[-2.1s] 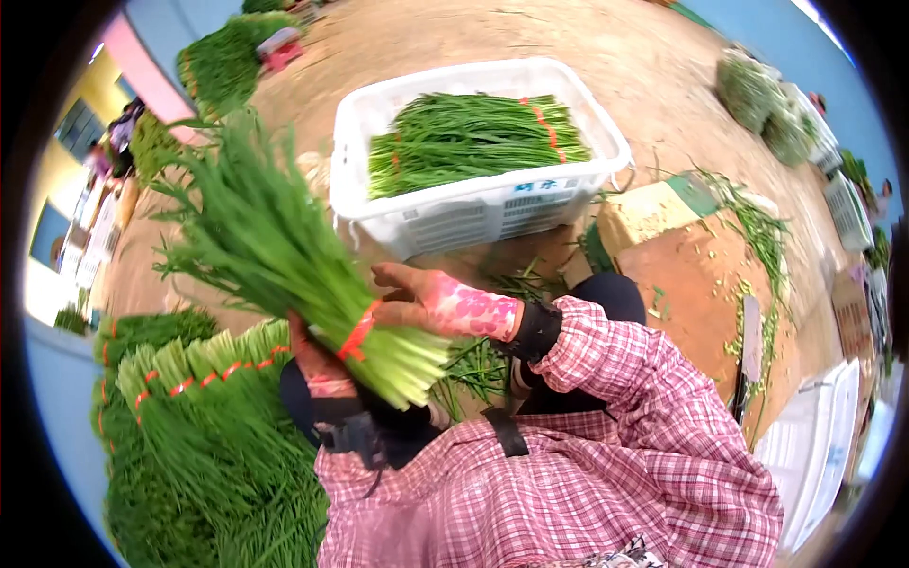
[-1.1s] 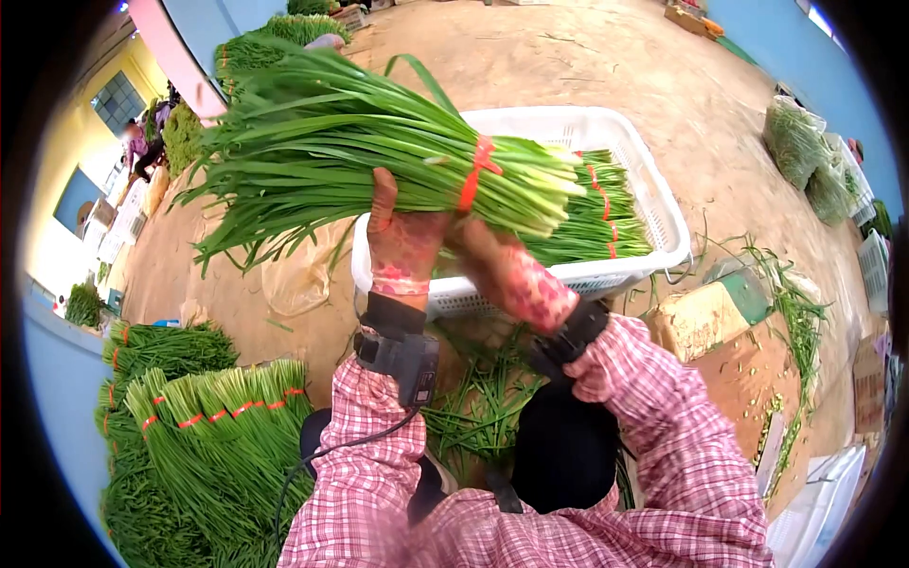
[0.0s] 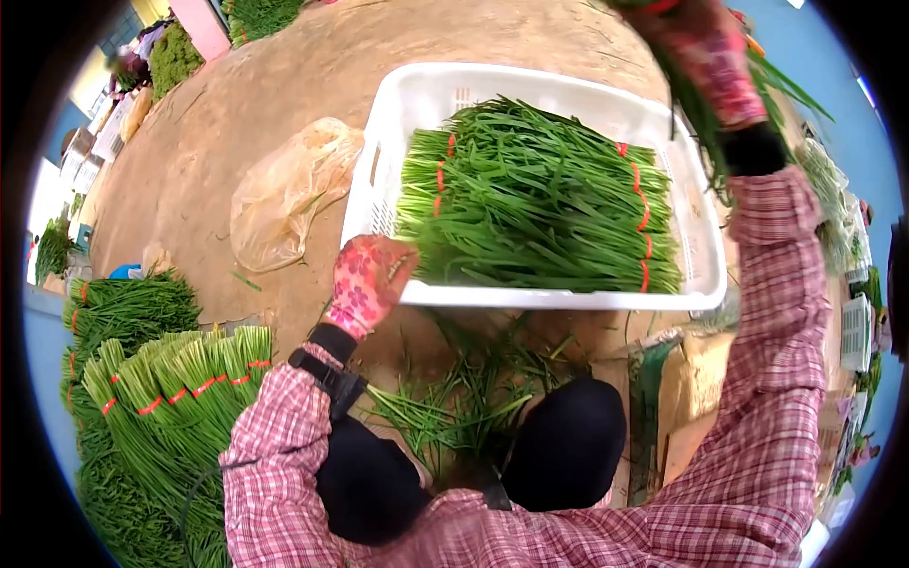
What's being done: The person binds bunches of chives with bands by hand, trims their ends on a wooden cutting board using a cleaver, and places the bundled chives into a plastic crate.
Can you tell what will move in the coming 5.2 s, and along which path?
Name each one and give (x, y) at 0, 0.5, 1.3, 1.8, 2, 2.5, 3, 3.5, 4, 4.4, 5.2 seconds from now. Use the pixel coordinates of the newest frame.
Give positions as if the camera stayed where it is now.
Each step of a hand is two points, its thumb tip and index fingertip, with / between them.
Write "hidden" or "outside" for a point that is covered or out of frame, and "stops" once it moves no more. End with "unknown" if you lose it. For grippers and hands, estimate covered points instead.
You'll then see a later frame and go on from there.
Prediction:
chive bundle with red band: (696, 64) (511, 114) (494, 127) (499, 143) (499, 143) (499, 143) (499, 143) hidden hidden hidden hidden
chive bundle with red band: hidden hidden hidden (134, 468) (134, 468) (122, 453) (153, 520) outside outside (514, 500) (449, 174)
left hand: (409, 260)/(408, 252) (407, 261)/(407, 248) (407, 264)/(401, 264) (296, 294)/(271, 266) (131, 370)/(105, 375) (126, 432)/(111, 437) (185, 493)/(132, 476) (293, 490)/(265, 419) outside (488, 515)/(535, 448) (253, 286)/(283, 248)
right hand: (627, 3)/outside (448, 123)/(448, 108) (512, 148)/(498, 113) (535, 240)/(519, 212) (477, 315)/(454, 277) (452, 305)/(428, 261) (174, 502)/(154, 429) outside outside (538, 553)/(504, 516) (476, 210)/(449, 215)

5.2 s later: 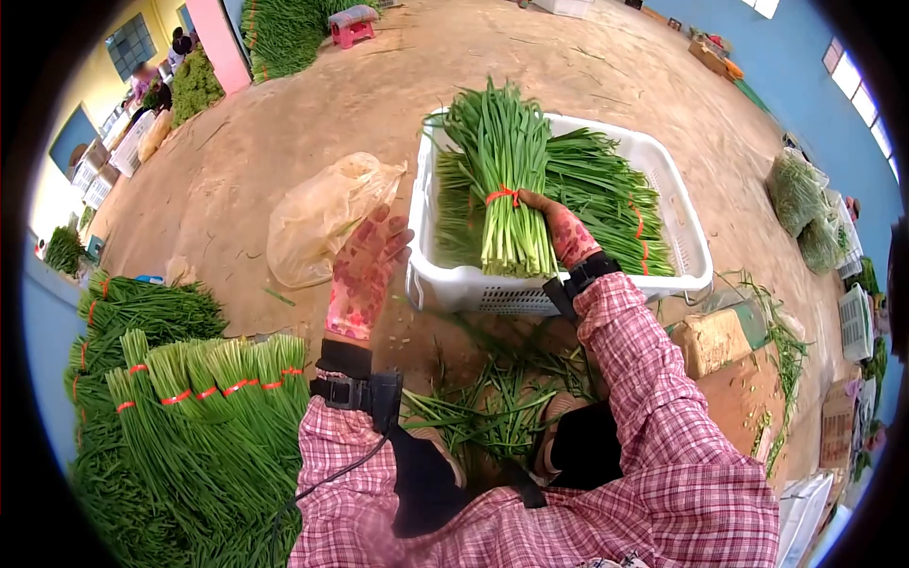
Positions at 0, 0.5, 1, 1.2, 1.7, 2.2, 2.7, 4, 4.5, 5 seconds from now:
chive bundle with red band: (504, 170) (504, 171) (652, 258) (751, 319) (728, 382) (691, 351) (672, 341) (694, 366) (727, 370) (778, 395)
cleaver with black handle: (758, 456) (758, 456) (758, 456) (767, 439) (737, 440) (744, 438) (738, 414) hidden (742, 436) (742, 436)
left hand: (370, 227)/(387, 210) (391, 231)/(405, 220) (635, 287)/(651, 273) (762, 348)/(763, 340) (743, 458)/(760, 428) (708, 434)/(732, 403) (704, 430)/(727, 402) (716, 443)/(745, 415) (707, 401)/(714, 409) (736, 391)/(754, 371)
right hand: (523, 195)/(502, 201) (522, 190)/(500, 198) (753, 371)/(748, 320) (776, 473)/(779, 470) (735, 504)/(753, 488) (738, 497)/(740, 489) (735, 459)/(725, 467) (723, 453)/(766, 418) (729, 461)/(725, 453) (742, 496)/(728, 465)

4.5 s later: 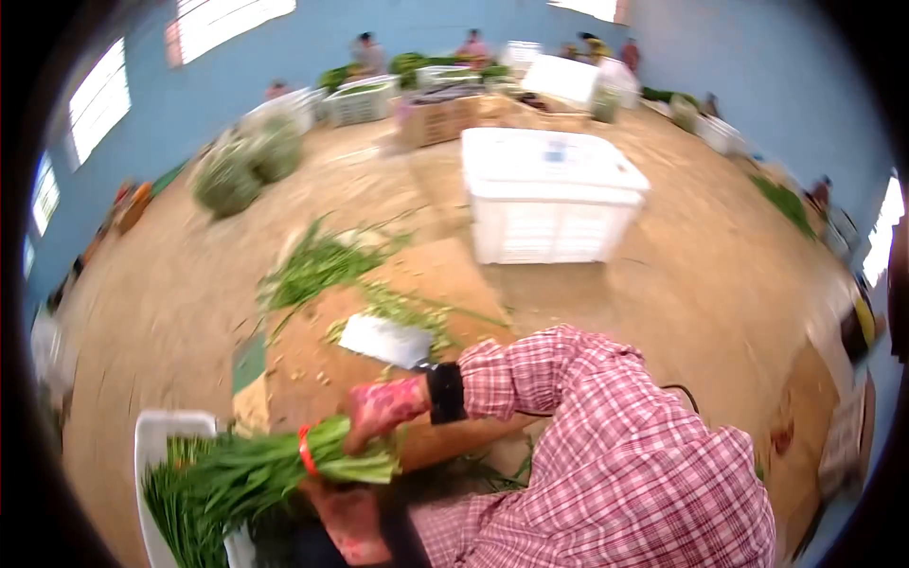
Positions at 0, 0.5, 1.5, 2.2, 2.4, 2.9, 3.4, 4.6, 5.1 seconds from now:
chive bundle with red band: (263, 466) (233, 479) outside outside outside outside outside outside outside
left hand: (300, 477)/(323, 439) (246, 526)/(245, 457) outside outside outside outside outside outside outside
right hand: (358, 450)/(361, 437) (364, 491)/(342, 487) (245, 563)/(243, 553) outside outside (196, 567)/(199, 563) outside/(217, 567) outside outside

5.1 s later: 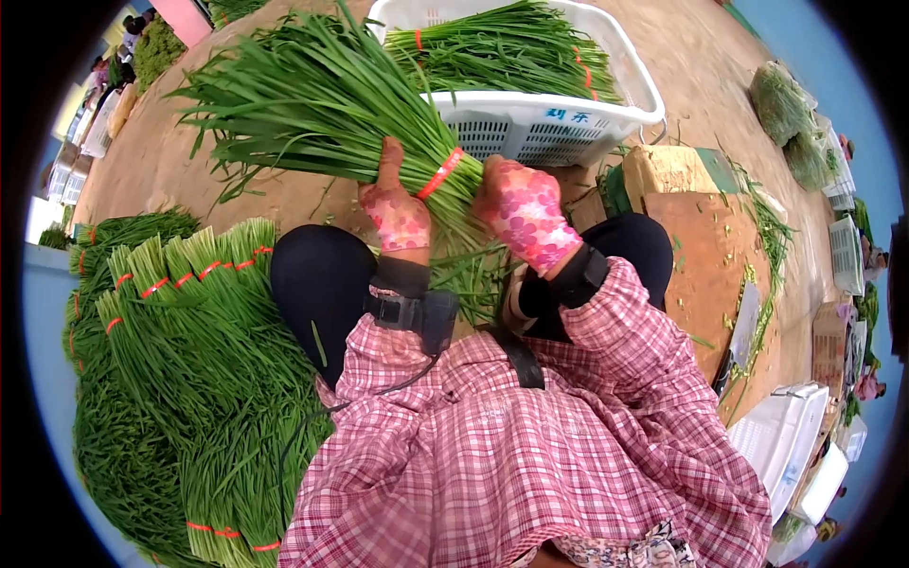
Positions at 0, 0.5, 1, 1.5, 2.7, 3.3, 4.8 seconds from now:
chive bundle with red band: (362, 131) (316, 139) (348, 81) (471, 132) (438, 10) (434, 28) (428, 0)
left hand: (406, 167)/(383, 149) (332, 143)/(335, 145) (408, 122)/(381, 100) (453, 160)/(469, 171) (326, 56)/(335, 51) (338, 63)/(348, 64) (377, 46)/(389, 48)
right hand: (489, 193)/(497, 184) (471, 183)/(450, 177) (435, 189)/(460, 105) (496, 184)/(479, 188) (447, 15)/(435, 27) (442, 25)/(432, 35) (434, 7)/(432, 10)

